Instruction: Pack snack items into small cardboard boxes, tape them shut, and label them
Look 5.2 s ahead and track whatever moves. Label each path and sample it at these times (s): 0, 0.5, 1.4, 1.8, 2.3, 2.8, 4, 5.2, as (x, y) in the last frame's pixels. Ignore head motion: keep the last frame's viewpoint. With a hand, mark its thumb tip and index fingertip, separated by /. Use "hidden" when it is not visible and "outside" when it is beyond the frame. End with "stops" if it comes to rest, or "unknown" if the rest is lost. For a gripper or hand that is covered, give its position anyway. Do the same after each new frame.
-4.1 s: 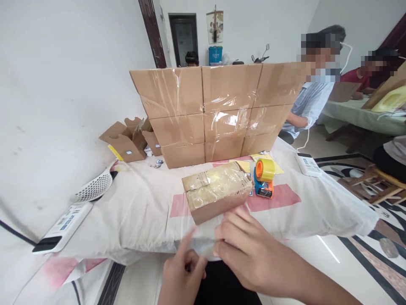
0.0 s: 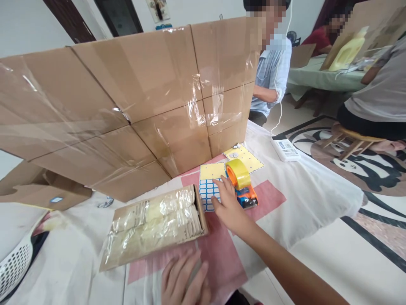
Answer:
sheet of blue-bordered labels: (211, 184) (211, 184) (211, 184) (209, 191) hidden hidden outside (222, 174)
left hand: (193, 275)/(197, 263) (197, 255)/(196, 237) (192, 257)/(194, 238) (192, 258)/(195, 239) (174, 298)/outside unknown
right hand: (214, 198)/(211, 182) (210, 187)/(207, 179) (211, 164)/(221, 156) (206, 161)/(209, 159) (236, 210)/(260, 198) unknown

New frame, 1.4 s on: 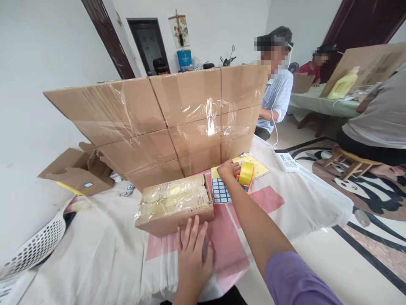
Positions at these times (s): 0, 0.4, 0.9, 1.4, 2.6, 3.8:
sheet of blue-bordered labels: (221, 186) (221, 188) (234, 174) (219, 286) outside (233, 173)
left hand: (203, 241)/(206, 224) (203, 242)/(208, 225) (197, 255)/(206, 256) (177, 284)/(136, 301) outside outside
right hand: (220, 168)/(229, 163) (217, 165)/(220, 163) (252, 177)/(266, 165) unknown

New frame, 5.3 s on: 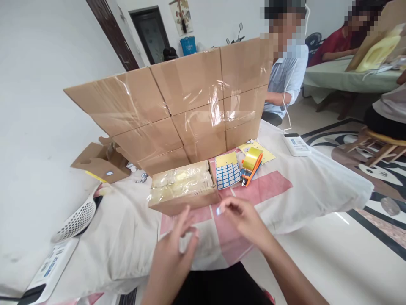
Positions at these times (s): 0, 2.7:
small cardboard box covered in tape: (183, 187) (270, 112)
left hand: (189, 228)/(187, 206) (153, 175)/(134, 170)
right hand: (220, 206)/(221, 211) (264, 118)/(279, 109)

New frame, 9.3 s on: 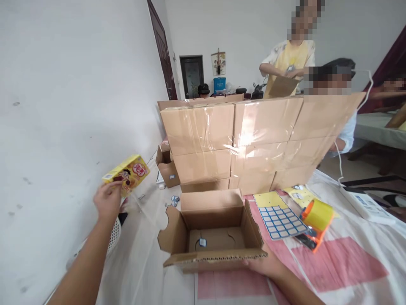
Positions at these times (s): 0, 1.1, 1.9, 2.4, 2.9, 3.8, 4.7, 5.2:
small cardboard box with notched flaps: hidden (223, 264) (220, 261) (218, 264) (214, 266) (222, 250) (262, 277) (260, 288)
yellow snack box: hidden (219, 240) (201, 239) (199, 249) (196, 255) (210, 238) hidden hidden

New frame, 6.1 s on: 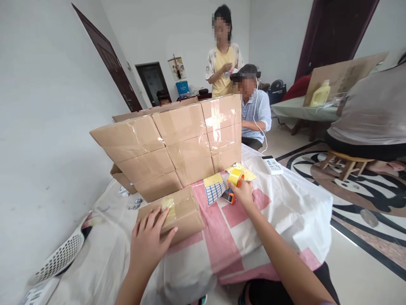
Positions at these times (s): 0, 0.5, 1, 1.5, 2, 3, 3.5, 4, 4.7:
orange and blue tape dispenser with yellow roll: (230, 186) (221, 186) (197, 203) (203, 195) (209, 193) (221, 190) (226, 189) (210, 187) (210, 187)
small cardboard box with notched flaps: (173, 220) (172, 213) (159, 219) stops
strip of clear tape: hidden hidden hidden hidden hidden hidden (201, 237) (195, 235) (197, 209)
left hand: (172, 226)/(168, 209) (176, 220)/(170, 208) (195, 227)/(199, 221) (198, 224)/(202, 230) (207, 239)/(207, 236) (199, 241)/(202, 250) (197, 232)/(200, 237) (190, 230)/(194, 234) (167, 231)/(169, 235)

